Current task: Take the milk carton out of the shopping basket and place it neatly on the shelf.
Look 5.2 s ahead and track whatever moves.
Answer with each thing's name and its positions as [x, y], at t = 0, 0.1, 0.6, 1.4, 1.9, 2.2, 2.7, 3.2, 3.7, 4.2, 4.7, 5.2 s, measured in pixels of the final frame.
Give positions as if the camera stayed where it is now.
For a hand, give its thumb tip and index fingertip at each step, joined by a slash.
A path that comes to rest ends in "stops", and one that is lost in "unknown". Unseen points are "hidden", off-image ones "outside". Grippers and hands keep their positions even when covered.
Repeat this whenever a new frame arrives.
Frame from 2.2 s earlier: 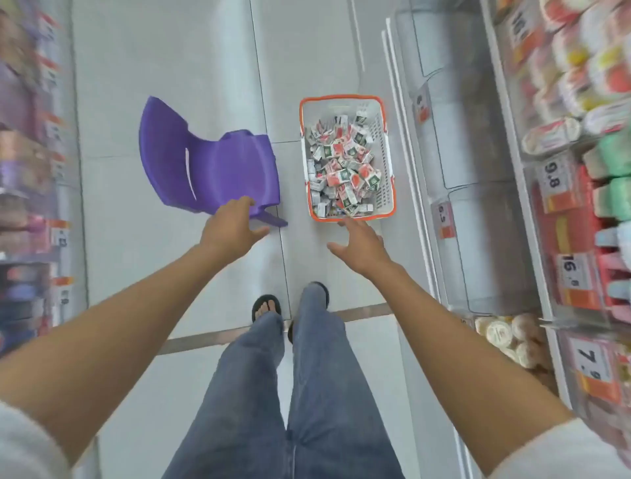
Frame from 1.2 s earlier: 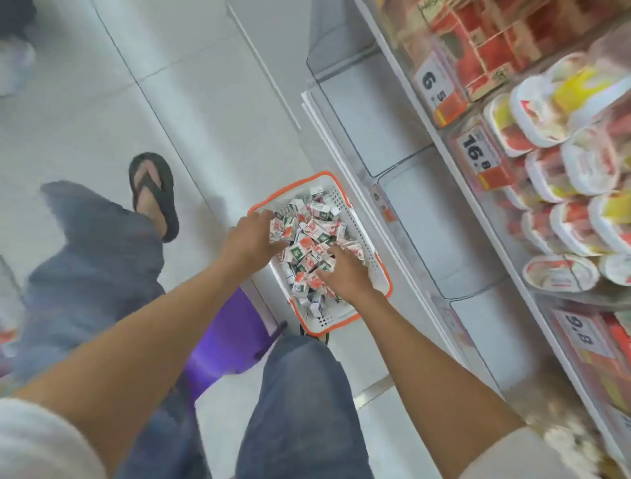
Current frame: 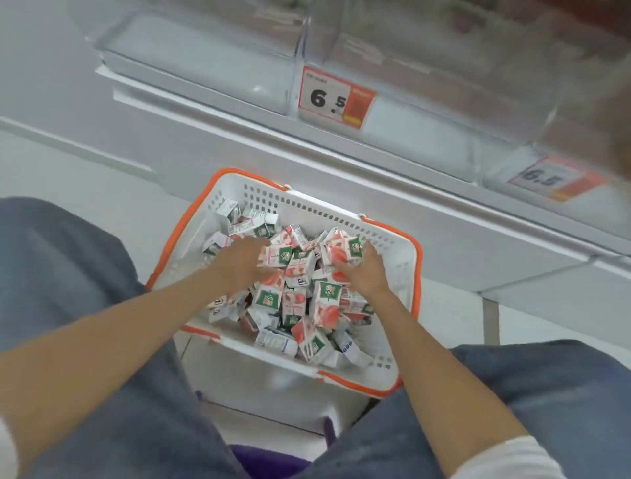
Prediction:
peach-print drink carton: [277, 257] [277, 257] [272, 257] [276, 260] [274, 262] [276, 228] outside outside outside outside stops
peach-print drink carton: [326, 304] [326, 304] [326, 304] [326, 308] [319, 301] [291, 227] [181, 20] outside [98, 1] [104, 9] stops
peach-print drink carton: hidden hidden hidden hidden hidden hidden hidden hidden hidden [260, 252] [304, 249] [293, 243]
peach-print drink carton: hidden hidden hidden hidden hidden hidden hidden hidden hidden [350, 298] [350, 298] [331, 279]
left hand: [281, 275]/[272, 242] [283, 270]/[275, 236] [275, 262]/[267, 236] [276, 271]/[272, 252] [277, 271]/[275, 247] [284, 234]/[280, 219] [165, 59]/outside [125, 24]/outside [121, 24]/outside [275, 214]/[264, 186] [315, 266]/[312, 237] [295, 264]/[289, 245]
right hand: [329, 260]/[362, 244] [332, 258]/[364, 246] [323, 253]/[339, 234] [326, 308]/[326, 296] [320, 296]/[318, 277] [293, 220]/[290, 204] [174, 32]/[189, 3] outside outside [317, 212]/[316, 194] [355, 289]/[358, 267] [333, 292]/[336, 268]

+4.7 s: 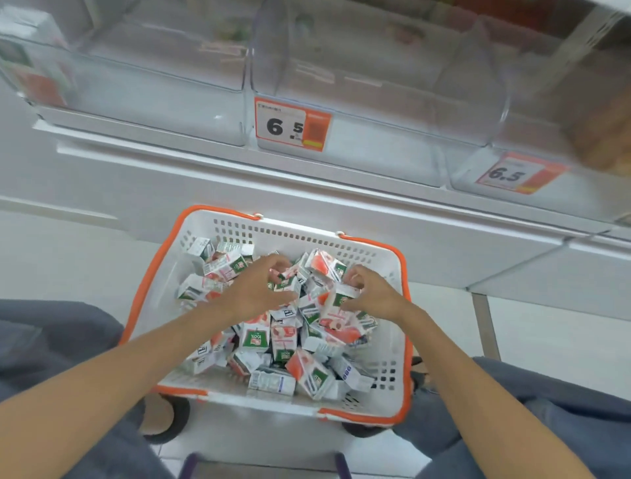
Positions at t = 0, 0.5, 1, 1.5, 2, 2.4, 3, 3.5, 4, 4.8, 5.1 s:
peach-print drink carton: [284, 279] [272, 274] [264, 251] [255, 195] outside outside outside [73, 12] stops
peach-print drink carton: [340, 324] [318, 303] [294, 248] [259, 228] outside [54, 0] [46, 8] [54, 16] stops
peach-print drink carton: hidden hidden hidden hidden hidden hidden hidden [238, 291] [248, 288] [256, 271] [220, 267]
left hand: [298, 295]/[291, 264] [277, 296]/[268, 276] [271, 265]/[263, 252] [258, 259]/[256, 208] [85, 88]/outside [85, 108]/[14, 0] [82, 110]/[15, 11] [210, 231]/[192, 190] [240, 293]/[230, 265] [252, 276]/[248, 273] [230, 282]/[230, 264]
right hand: [344, 310]/[344, 287] [322, 316]/[322, 290] [303, 263]/[302, 252] [244, 235]/[255, 171] [88, 4]/outside [41, 2]/outside outside [246, 203]/[239, 189] [284, 301]/[297, 294] [268, 288]/[270, 274] [244, 311]/[268, 295]

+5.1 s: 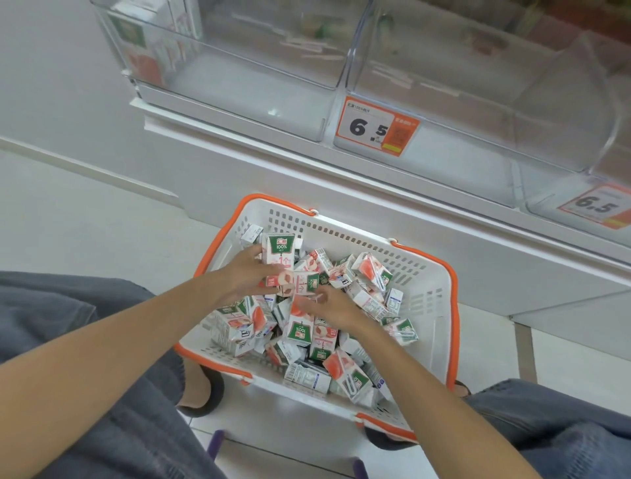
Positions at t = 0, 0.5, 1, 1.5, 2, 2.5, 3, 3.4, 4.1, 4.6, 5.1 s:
peach-print drink carton: [280, 257] [266, 252] [258, 213] [242, 63] outside outside outside stops
peach-print drink carton: [301, 321] [332, 252] [284, 221] [236, 118] outside outside outside outside stops
peach-print drink carton: hidden hidden [300, 284] [300, 284] [300, 284] [300, 284] [300, 284] [300, 284] [300, 284] [294, 284] [267, 265]
left hand: [286, 272]/[285, 255] [270, 257]/[270, 248] [298, 236]/[284, 213] [232, 147]/[256, 68] [191, 59]/outside [184, 62]/outside [185, 60]/outside [183, 68]/outside [289, 265]/[279, 244] [276, 282]/[275, 258] [265, 280]/[260, 268]
right hand: [293, 303]/[314, 291] [319, 268]/[333, 235] [294, 235]/[296, 218] [240, 135]/[238, 52] outside outside outside outside [339, 277]/[337, 259] [308, 301]/[315, 283] [282, 322]/[298, 301]

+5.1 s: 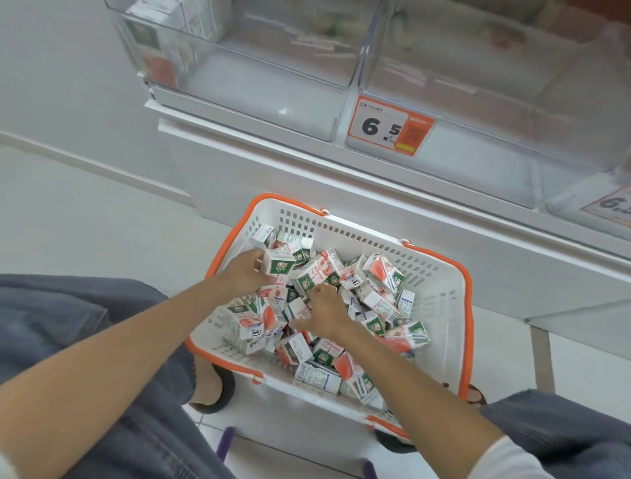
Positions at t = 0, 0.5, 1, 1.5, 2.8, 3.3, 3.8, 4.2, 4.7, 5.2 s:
peach-print drink carton: [278, 265] [277, 244] [258, 141] outside [194, 17] stops
peach-print drink carton: [299, 312] [308, 248] [279, 141] [209, 4] [190, 62] stops
peach-print drink carton: hidden hidden hidden hidden [383, 300] [377, 289] [328, 277] [324, 268] [324, 231] outside
peach-print drink carton: [385, 272] [385, 272] [385, 272] [385, 272] [385, 272] [385, 272] [384, 272] [377, 264] [337, 237] [262, 21]
left hand: [276, 280]/[271, 268] [277, 243]/[275, 231] [284, 170]/[276, 119] [184, 75]/outside [323, 284]/[327, 259] [340, 283]/[332, 256] [333, 284]/[327, 264] [332, 276]/[320, 254] [351, 249]/[330, 222] [277, 67]/outside
right hand: [292, 322]/[309, 301] [314, 245]/[318, 218] [259, 142]/[271, 101] [191, 8]/outside [383, 318]/[388, 298] [381, 283]/[375, 287] [398, 276]/[401, 293] [376, 274]/[396, 266] [340, 226]/[340, 212] [256, 16]/outside

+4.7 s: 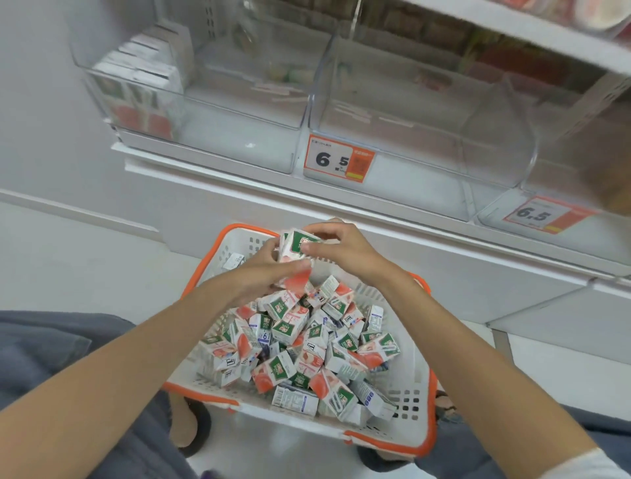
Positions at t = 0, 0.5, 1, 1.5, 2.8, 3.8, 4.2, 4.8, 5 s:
peach-print drink carton: [286, 253] [239, 59] [174, 48] [178, 53] hidden hidden [179, 57] stops
peach-print drink carton: [300, 259] [226, 86] [174, 70] [179, 72] hidden hidden [167, 63] stops
peach-print drink carton: hidden hidden hidden hidden [285, 297] [242, 269] [244, 230] [229, 25] [229, 24]
peach-print drink carton: hidden hidden hidden hidden [312, 283] [283, 258] [261, 234] [213, 42] [218, 41]
left hand: [313, 268]/[295, 246] [234, 116]/[186, 42] [166, 113]/[133, 62] [168, 114]/[133, 61] [273, 292]/[269, 282] [253, 250]/[243, 251] [268, 269]/[262, 220] [185, 77]/[166, 26] [178, 88]/[164, 56]
right hand: [302, 248]/[302, 235] [214, 77]/[228, 49] [159, 60]/[175, 58] [168, 61]/[210, 52] [322, 286]/[320, 284] [284, 259]/[285, 255] [248, 230]/[268, 185] [209, 36]/[223, 21] [208, 35]/[235, 8]

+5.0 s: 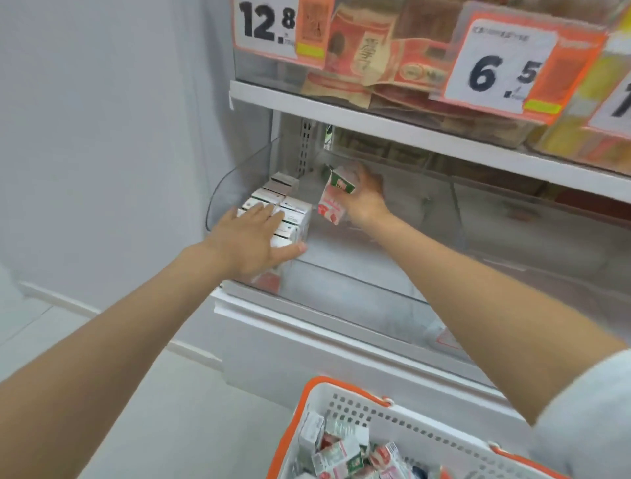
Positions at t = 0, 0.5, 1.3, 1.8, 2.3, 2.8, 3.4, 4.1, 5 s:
peach-print drink carton: [345, 180] [309, 194] stops
peach-print drink carton: [336, 197] [299, 204] [303, 197] stops
peach-print drink carton: outside outside outside outside outside outside outside [382, 318] [391, 294]
white and green drink carton: hidden hidden hidden hidden hidden hidden outside [495, 299] hidden
left hand: [299, 246]/[281, 209] [300, 247]/[282, 208] [298, 244]/[276, 209] outside/[399, 473] outside outside outside [414, 363]/[401, 314] [419, 335]/[393, 260]
right hand: [324, 189]/[348, 164] [301, 189]/[315, 184] [344, 226]/[350, 207] outside outside outside outside [484, 281]/[473, 296] [410, 322]/[402, 274]

